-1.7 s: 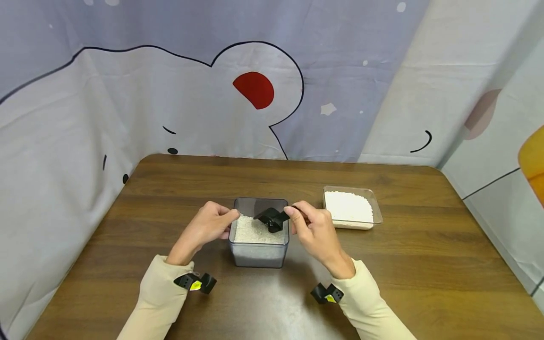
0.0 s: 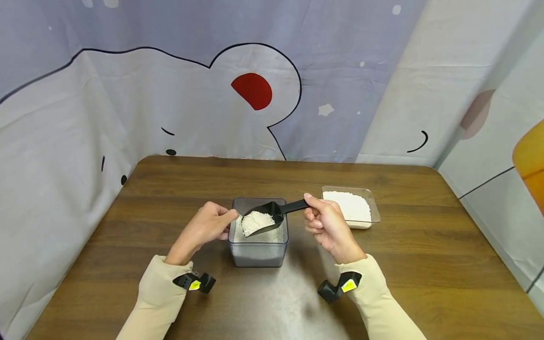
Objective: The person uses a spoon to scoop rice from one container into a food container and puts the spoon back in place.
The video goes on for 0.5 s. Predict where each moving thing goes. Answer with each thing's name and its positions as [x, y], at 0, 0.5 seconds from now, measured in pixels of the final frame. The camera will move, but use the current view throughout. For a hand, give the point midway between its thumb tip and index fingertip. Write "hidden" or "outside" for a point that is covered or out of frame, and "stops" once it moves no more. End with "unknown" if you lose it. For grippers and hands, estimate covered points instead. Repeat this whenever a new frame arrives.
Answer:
black plastic scoop: [275, 212] [297, 199]
right hand: [305, 202] [325, 193]

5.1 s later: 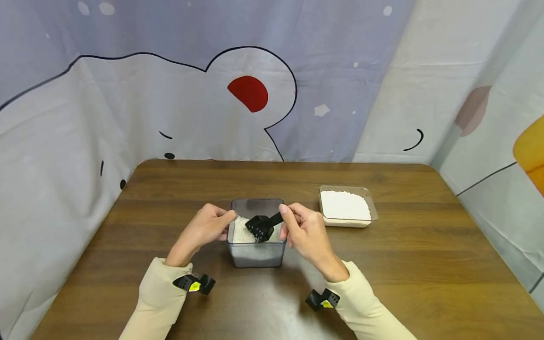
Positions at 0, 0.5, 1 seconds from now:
black plastic scoop: hidden [260, 227] [267, 219]

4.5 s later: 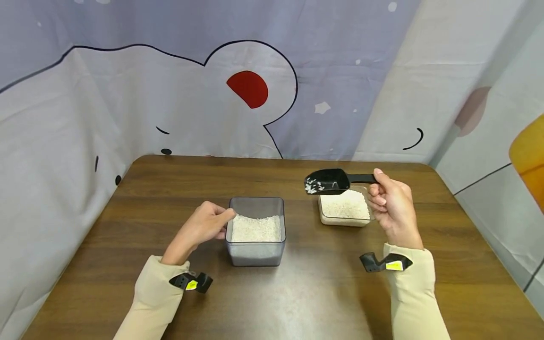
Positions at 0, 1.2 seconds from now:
black plastic scoop: [340, 180] [256, 225]
right hand: [371, 179] [283, 213]

